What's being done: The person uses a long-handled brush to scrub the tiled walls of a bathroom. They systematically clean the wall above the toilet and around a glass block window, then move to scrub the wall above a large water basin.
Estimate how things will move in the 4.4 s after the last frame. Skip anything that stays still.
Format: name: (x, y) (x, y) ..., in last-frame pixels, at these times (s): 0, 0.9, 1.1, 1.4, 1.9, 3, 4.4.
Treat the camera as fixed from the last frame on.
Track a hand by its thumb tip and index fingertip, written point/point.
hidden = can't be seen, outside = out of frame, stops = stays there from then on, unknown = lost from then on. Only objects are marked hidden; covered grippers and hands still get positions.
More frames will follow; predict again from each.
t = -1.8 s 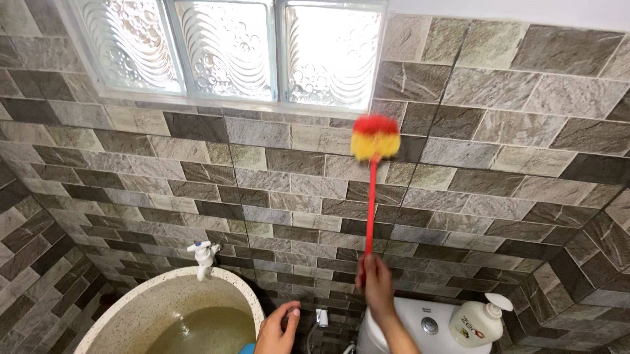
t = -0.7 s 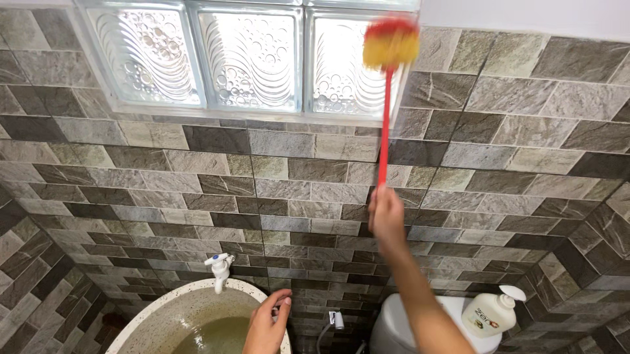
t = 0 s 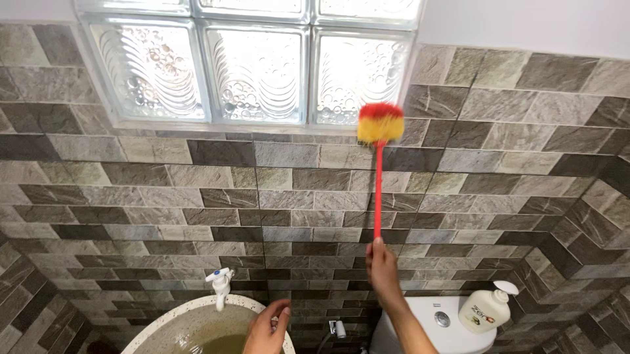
red long-handled brush with red and yellow bristles: (379, 177) (387, 96) (364, 151) (393, 8) (347, 112) (333, 150) (235, 42)
left hand: (285, 309)/(286, 304) (271, 182)/(269, 167) (263, 176)/(260, 160) (260, 167)/(257, 147) (233, 148)/(230, 129) (214, 152)/(212, 132) (168, 180)/(165, 165)
right hand: (379, 238)/(368, 255) (380, 177)/(370, 201) (362, 213)/(353, 232) (388, 107)/(372, 137) (350, 185)/(341, 208) (331, 212)/(327, 236) (254, 105)/(259, 140)

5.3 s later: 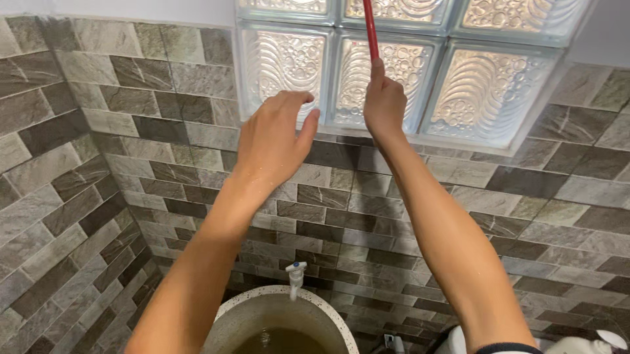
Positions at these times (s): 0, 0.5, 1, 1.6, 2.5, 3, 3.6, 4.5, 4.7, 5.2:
red long-handled brush with red and yellow bristles: (367, 5) (546, 2) (531, 4) (424, 23) (374, 35) (563, 51) (442, 46) (405, 53) (473, 63) (347, 74)
left hand: (313, 112)/(308, 98) (431, 119)/(423, 105) (423, 121)/(415, 108) (327, 124)/(321, 113) (323, 125)/(316, 115) (431, 116)/(422, 105) (380, 127)/(373, 116) (299, 116)/(294, 105) (305, 116)/(300, 108) (311, 117)/(306, 109)
right hand: (377, 59)/(369, 100) (524, 73)/(496, 112) (503, 76)/(473, 110) (397, 76)/(383, 110) (381, 96)/(376, 130) (526, 118)/(498, 150) (422, 109)/(410, 143) (394, 113)/(379, 143) (431, 113)/(407, 137) (363, 130)/(362, 157)

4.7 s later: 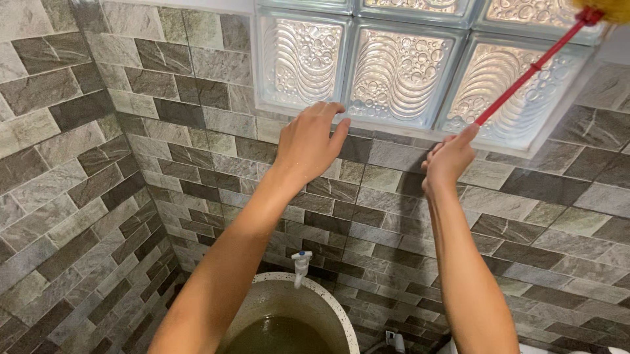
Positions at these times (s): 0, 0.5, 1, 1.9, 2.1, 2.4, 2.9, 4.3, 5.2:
red long-handled brush with red and yellow bristles: (530, 73) (387, 77) (454, 95) (409, 119) (350, 126) (489, 136) (357, 142) (482, 195) (438, 297)
left hand: (347, 119)/(341, 110) (352, 121)/(346, 112) (361, 130)/(355, 121) (352, 136)/(347, 127) (350, 137)/(344, 128) (342, 137)/(337, 129) (345, 145)/(340, 137) (365, 189)/(362, 183) (405, 283)/(401, 275)
right hand: (475, 123)/(446, 146) (399, 136)/(395, 164) (429, 147)/(415, 176) (399, 174)/(390, 195) (371, 178)/(369, 198) (445, 182)/(420, 199) (370, 195)/(365, 216) (456, 245)/(434, 250) (429, 333)/(417, 348)

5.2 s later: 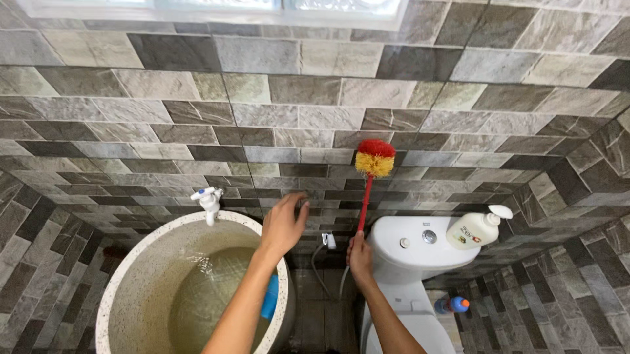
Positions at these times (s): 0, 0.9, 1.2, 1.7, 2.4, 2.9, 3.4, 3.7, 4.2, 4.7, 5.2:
red long-handled brush with red and yellow bristles: (366, 199) (430, 81) (388, 197) (423, 71) (364, 183) (359, 129) (327, 183) (321, 91) (295, 191) (292, 94) (289, 193)
left hand: (306, 204)/(305, 196) (348, 219)/(345, 207) (347, 229)/(343, 218) (342, 235)/(339, 224) (296, 256)/(296, 249) (277, 238)/(281, 235) (265, 230)/(271, 226) (245, 220)/(253, 215) (225, 215)/(232, 208) (214, 205)/(220, 199) (216, 208)/(222, 203)
right hand: (361, 233)/(351, 249) (428, 151)/(414, 181) (390, 233)/(383, 252) (427, 134)/(414, 161) (369, 215)/(365, 237) (360, 172)/(351, 194) (329, 216)/(323, 236) (324, 143)/(316, 167) (298, 221)/(294, 242) (295, 137)/(286, 163) (294, 219)/(291, 241)

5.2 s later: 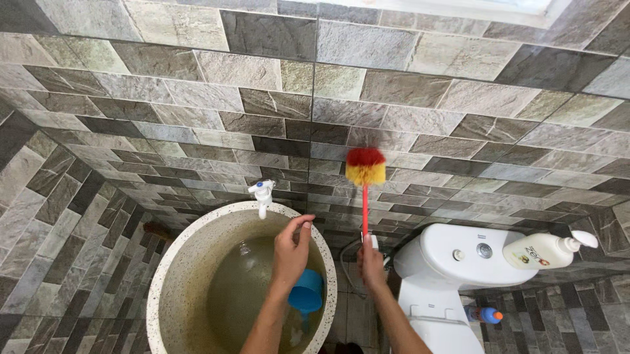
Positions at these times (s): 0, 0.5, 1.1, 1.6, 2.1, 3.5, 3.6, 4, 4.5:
red long-handled brush with red and yellow bristles: (365, 206) (409, 104) (354, 207) (381, 98) (346, 204) (356, 129) (364, 102) (341, 154) (326, 163)
left hand: (309, 224)/(313, 217) (302, 229)/(307, 222) (298, 235)/(304, 229) (300, 239)/(305, 234) (308, 243)/(310, 238) (311, 251)/(308, 242) (309, 250)/(306, 241) (289, 248)/(289, 240) (262, 249)/(265, 243)
right hand: (369, 237)/(363, 260) (398, 159)/(382, 184) (356, 239)/(349, 256) (379, 148)/(366, 172) (355, 234)/(351, 251) (367, 180)/(360, 194) (371, 159)/(363, 174) (347, 192)/(344, 209) (331, 201)/(324, 217)

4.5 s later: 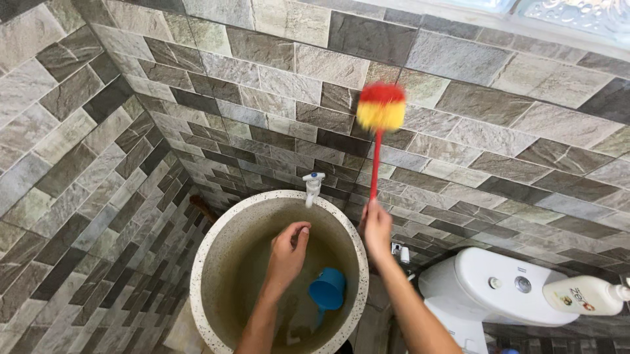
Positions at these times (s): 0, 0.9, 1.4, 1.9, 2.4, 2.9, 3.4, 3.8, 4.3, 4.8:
red long-handled brush with red and yellow bristles: (376, 162) (358, 193) (369, 127) (335, 197) (356, 114) (334, 179) (339, 108) (323, 193) (332, 108) (323, 186)
left hand: (306, 229)/(308, 225) (277, 224)/(282, 221) (261, 229)/(267, 226) (261, 234)/(267, 231) (260, 237)/(265, 234) (266, 237)/(270, 233) (271, 233)/(274, 227) (268, 234)/(269, 229) (268, 229)/(270, 223) (251, 236)/(255, 231)
right hand: (374, 200)/(364, 214) (353, 224)/(345, 241) (358, 168)/(346, 187) (337, 231)/(328, 247) (340, 169)/(333, 171) (332, 217)/(325, 226) (337, 169)/(332, 178) (325, 234)/(322, 242) (343, 167)/(336, 179) (320, 228)/(317, 240)

